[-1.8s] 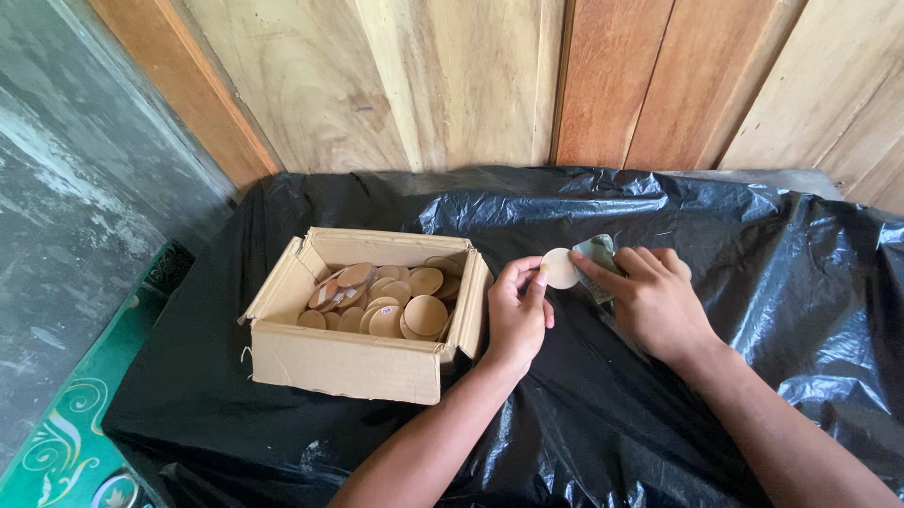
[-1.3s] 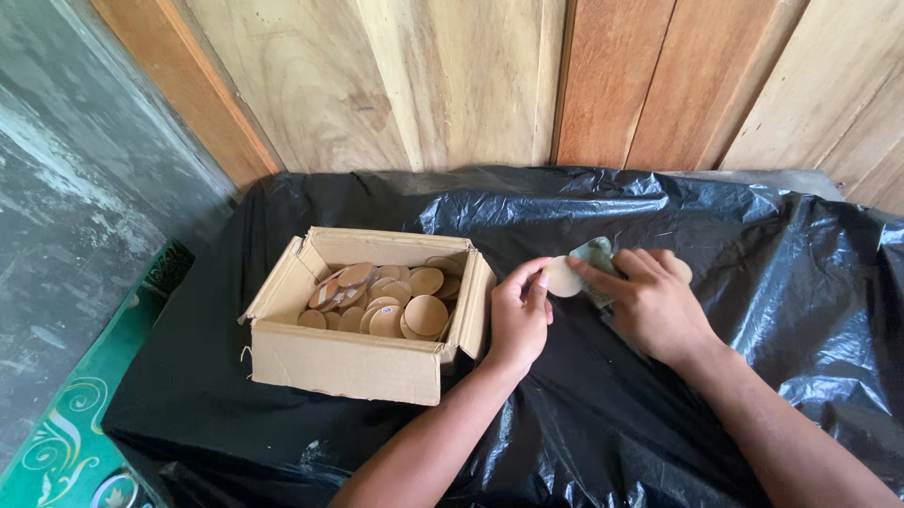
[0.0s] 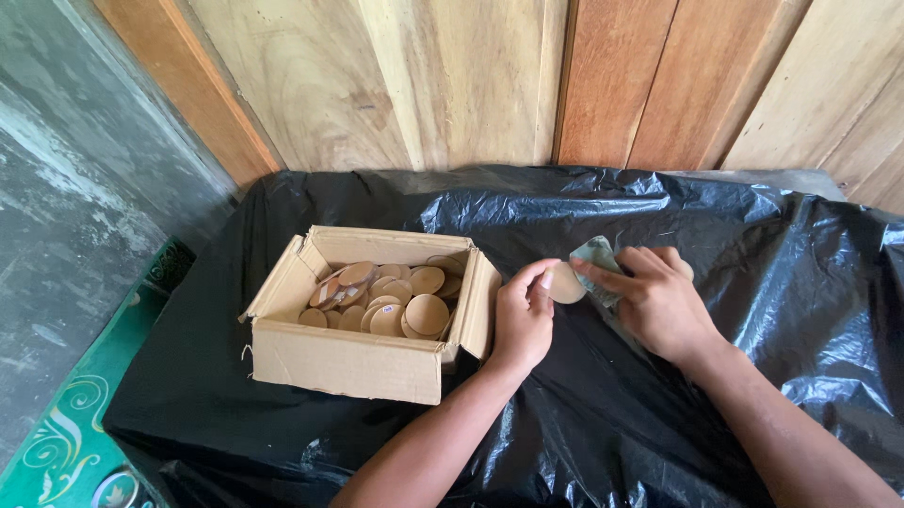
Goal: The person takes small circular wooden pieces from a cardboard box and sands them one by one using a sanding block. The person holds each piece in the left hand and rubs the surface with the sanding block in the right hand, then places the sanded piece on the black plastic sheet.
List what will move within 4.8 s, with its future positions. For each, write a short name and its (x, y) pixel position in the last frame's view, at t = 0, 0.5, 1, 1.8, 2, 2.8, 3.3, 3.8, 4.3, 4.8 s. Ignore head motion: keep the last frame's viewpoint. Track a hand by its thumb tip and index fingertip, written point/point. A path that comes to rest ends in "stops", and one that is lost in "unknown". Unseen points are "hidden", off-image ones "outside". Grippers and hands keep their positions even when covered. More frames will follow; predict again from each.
green sandpaper piece: (597, 268) (593, 270) (582, 280) (588, 275) (578, 286) (706, 208) (768, 205) (756, 210) (753, 212) (743, 218)
round wooden disc: (565, 282) (555, 273) (551, 269) (548, 266) (549, 267) (586, 289) (657, 296) (686, 264) (689, 268) (665, 271)
left hand: (545, 276)/(558, 263) (538, 272)/(549, 256) (532, 269)/(540, 254) (528, 268)/(535, 252) (529, 268)/(536, 252) (565, 280)/(574, 259) (645, 299)/(642, 271) (680, 257)/(678, 242) (673, 266)/(668, 243) (675, 260)/(664, 242)
right hand: (625, 293)/(588, 277) (624, 294)/(581, 277) (614, 302)/(568, 290) (617, 298)/(576, 283) (614, 309)/(567, 296) (712, 226)/(706, 184) (764, 216)/(771, 179) (759, 225)/(757, 185) (759, 225)/(753, 186) (751, 227)/(738, 191)

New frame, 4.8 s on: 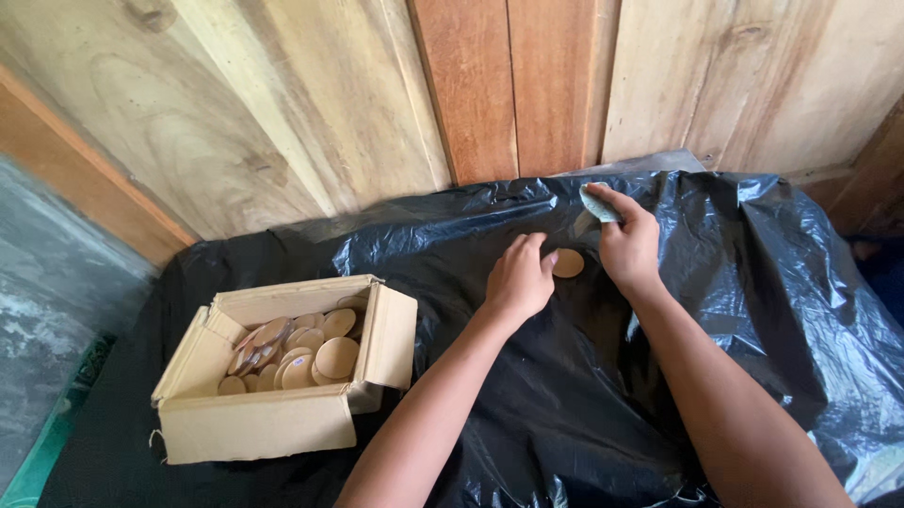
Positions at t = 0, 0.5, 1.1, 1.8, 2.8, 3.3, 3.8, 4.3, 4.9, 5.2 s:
green sandpaper piece: (599, 206) (511, 244) (502, 271) (502, 272) (501, 264) (507, 253) (506, 258) (499, 261) (479, 281) (474, 298)
round wooden disc: (338, 357) (338, 357) (333, 356) (333, 294) (505, 313) (482, 294) (465, 278) (463, 274) stops
left hand: (553, 255)/(545, 239) (481, 310)/(478, 298) (321, 363)/(307, 341) (330, 309)/(331, 291) (503, 308)/(497, 297) (466, 292)/(464, 294) (453, 282)/(463, 285) (449, 284)/(462, 282) (452, 287)/(453, 276) (447, 288)/(447, 277)
right hand: (608, 212)/(588, 184) (533, 258)/(493, 232) (536, 288)/(488, 262) (531, 287)/(486, 263) (523, 282)/(487, 258) (535, 275)/(496, 236) (527, 277)/(492, 242) (518, 272)/(484, 242) (510, 291)/(468, 265) (509, 299)/(457, 288)

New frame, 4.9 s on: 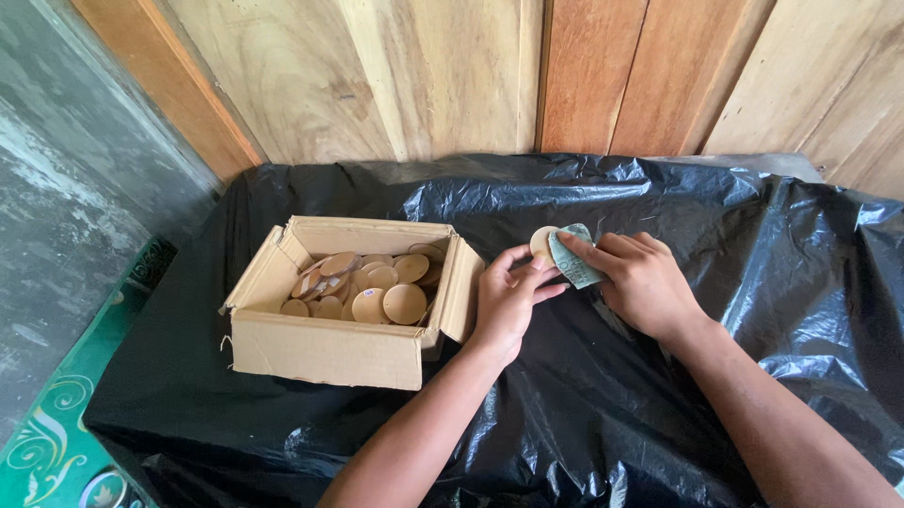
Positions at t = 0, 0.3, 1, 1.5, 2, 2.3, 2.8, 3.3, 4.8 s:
right hand: (604, 272)/(566, 237) (603, 280)/(550, 258) (613, 270)/(564, 247) (613, 264)/(569, 244) (615, 269)/(567, 245) (603, 282)/(550, 265) (598, 280)/(552, 262) (600, 273)/(556, 254) (604, 272)/(562, 251)

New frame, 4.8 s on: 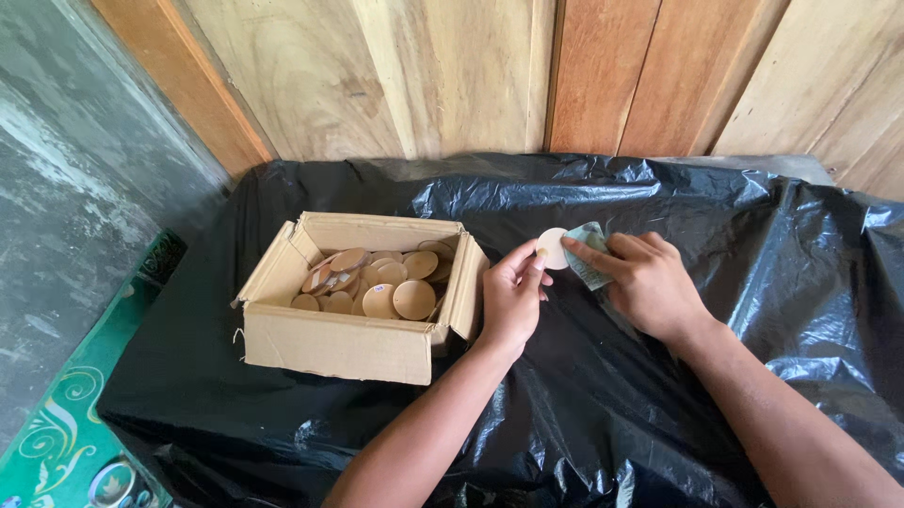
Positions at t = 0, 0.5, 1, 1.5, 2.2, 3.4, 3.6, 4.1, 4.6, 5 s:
green sandpaper piece: (588, 254) (588, 252) (587, 254) (582, 257) (567, 277) (583, 257) (565, 278) (567, 277) (588, 253) (565, 277)
right hand: (613, 271)/(572, 250) (613, 269)/(571, 248) (609, 268)/(569, 250) (610, 277)/(566, 251) (596, 290)/(555, 280) (606, 272)/(566, 250) (597, 291)/(549, 278) (597, 290)/(551, 279) (615, 276)/(573, 247) (594, 287)/(553, 278)

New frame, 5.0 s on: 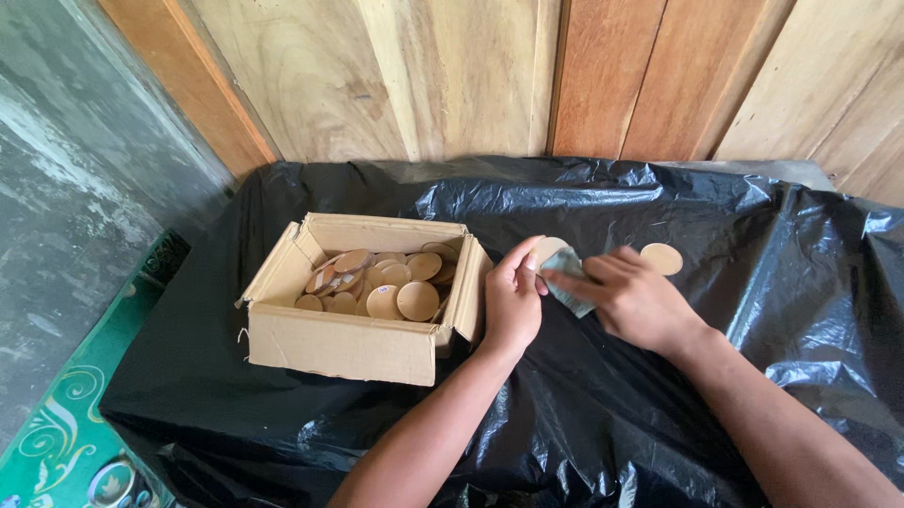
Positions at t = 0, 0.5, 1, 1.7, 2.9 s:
green sandpaper piece: (568, 279) (570, 275) (570, 275) (568, 277) (581, 261)
right hand: (597, 290)/(556, 281) (589, 288)/(562, 279) (595, 287)/(561, 280) (594, 287)/(561, 285) (610, 277)/(565, 257)

